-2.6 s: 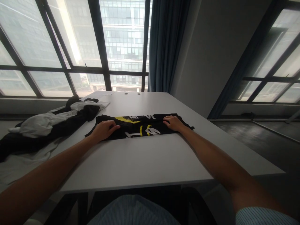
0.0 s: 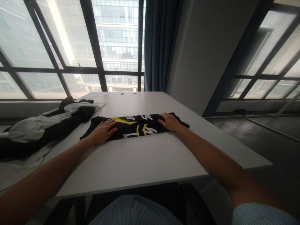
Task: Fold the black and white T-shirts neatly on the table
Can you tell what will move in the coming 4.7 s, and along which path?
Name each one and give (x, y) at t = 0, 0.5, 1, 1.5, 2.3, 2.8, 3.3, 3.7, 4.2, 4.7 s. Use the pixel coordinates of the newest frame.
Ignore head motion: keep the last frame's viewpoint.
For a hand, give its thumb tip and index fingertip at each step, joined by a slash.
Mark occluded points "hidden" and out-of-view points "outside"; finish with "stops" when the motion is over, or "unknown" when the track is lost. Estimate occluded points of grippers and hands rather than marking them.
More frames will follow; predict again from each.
black T-shirt with yellow and white print: (135, 126) (135, 126) (135, 126) (135, 126) (139, 126) (143, 123) (150, 118) (147, 121) (144, 122) (136, 120)
left hand: (116, 128)/(118, 122) (121, 135)/(121, 127) (125, 124)/(124, 120) (116, 122)/(113, 118) (105, 138)/(106, 134) (115, 129)/(118, 129) (118, 113)/(117, 113) (119, 111)/(117, 111) (121, 112)/(121, 112) (112, 111)/(110, 110)
right hand: (158, 120)/(158, 116) (162, 120)/(163, 117) (168, 119)/(171, 116) (168, 119)/(171, 116) (173, 120)/(172, 119) (179, 119)/(178, 119) (173, 128)/(175, 129) (169, 123)/(171, 123) (169, 126)/(169, 125) (153, 132)/(149, 133)

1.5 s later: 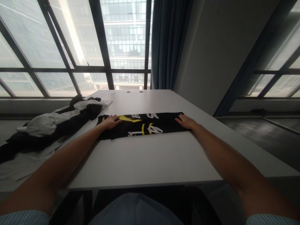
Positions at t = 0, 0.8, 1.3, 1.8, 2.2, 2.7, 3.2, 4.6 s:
black T-shirt with yellow and white print: (141, 124) (144, 124) (148, 121) (155, 117) (153, 119) (149, 120) (141, 118) (131, 123)
left hand: (122, 120)/(119, 116) (111, 135)/(112, 131) (121, 127)/(123, 127) (124, 110)/(122, 110) (125, 108)/(123, 109) (126, 110)/(127, 109) (118, 109)/(116, 107) (117, 135)/(118, 133)
right hand: (175, 118)/(178, 115) (180, 119)/(179, 118) (186, 118)/(186, 118) (180, 128)/(183, 128) (176, 122)/(178, 122) (176, 125)/(176, 124) (159, 130)/(154, 132) (146, 139)/(141, 141)

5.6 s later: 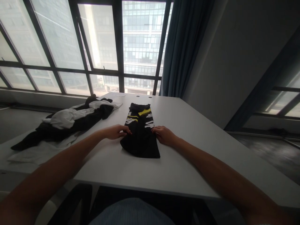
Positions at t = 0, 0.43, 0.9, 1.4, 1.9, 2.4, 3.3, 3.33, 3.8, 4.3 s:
left hand: (129, 136)/(131, 135) (134, 130)/(133, 129) (133, 133)/(132, 122) (130, 133)/(129, 131) (130, 126)/(131, 121) (129, 127)/(129, 122) (132, 122)/(129, 121) (131, 122)/(129, 121) (130, 119)/(127, 119) (129, 117)/(129, 114)
right hand: (157, 135)/(152, 135) (155, 133)/(154, 133) (151, 133)/(154, 128) (156, 136)/(154, 136) (155, 128)/(153, 125) (154, 130)/(155, 127) (152, 124)/(154, 121) (152, 124)/(154, 121) (155, 122)/(154, 120) (156, 121)/(156, 114)

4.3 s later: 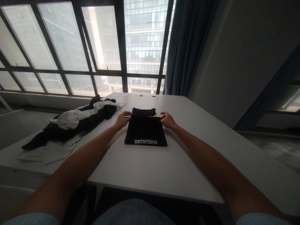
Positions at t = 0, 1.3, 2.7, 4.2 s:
left hand: (132, 117)/(132, 114) (135, 130)/(133, 123) (129, 133)/(132, 129) (133, 129)/(133, 121)
right hand: (160, 121)/(160, 114) (157, 130)/(159, 125) (164, 131)/(158, 129) (156, 130)/(156, 126)

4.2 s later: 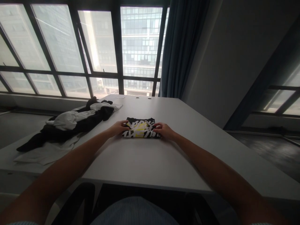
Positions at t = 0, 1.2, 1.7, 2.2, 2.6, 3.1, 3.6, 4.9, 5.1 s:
left hand: (131, 129)/(130, 121) (132, 128)/(136, 118) (130, 128)/(131, 126) (141, 136)/(143, 128) (143, 136)/(142, 128) (127, 124)/(124, 128) (130, 124)/(129, 124) (135, 128)/(136, 122) (136, 131)/(135, 126)
right hand: (152, 129)/(153, 126) (154, 128)/(152, 122) (154, 130)/(153, 128) (149, 130)/(149, 128) (145, 132)/(145, 127) stops

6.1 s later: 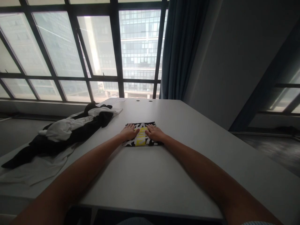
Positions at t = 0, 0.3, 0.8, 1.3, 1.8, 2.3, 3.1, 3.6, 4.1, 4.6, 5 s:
black T-shirt with yellow and white print: (142, 134) (142, 134) (142, 134) (143, 134) (157, 131) (222, 138) (233, 140) (230, 141) (232, 143) stops
white T-shirt: (61, 130) (61, 130) (61, 130) (61, 130) (61, 130) (61, 130) (61, 130) (60, 131) (62, 129) (149, 140) (140, 137)
left hand: (140, 129)/(134, 126) (137, 126)/(132, 123) (143, 138)/(140, 132) (150, 151)/(152, 140) (148, 147)/(151, 136) (146, 146)/(148, 141) (137, 137)/(136, 133) (95, 119)/(85, 120) (98, 112)/(95, 115) (145, 155)/(147, 145) (136, 140)/(138, 139)
right hand: (145, 130)/(147, 126) (146, 130)/(148, 126) (146, 130)/(149, 126) (150, 127)/(153, 126) (169, 124)/(171, 122) (243, 140)/(244, 138) (255, 145)/(265, 141) (248, 138)/(259, 133) (237, 130)/(240, 125) (170, 141)/(164, 133) (158, 131)/(155, 131)

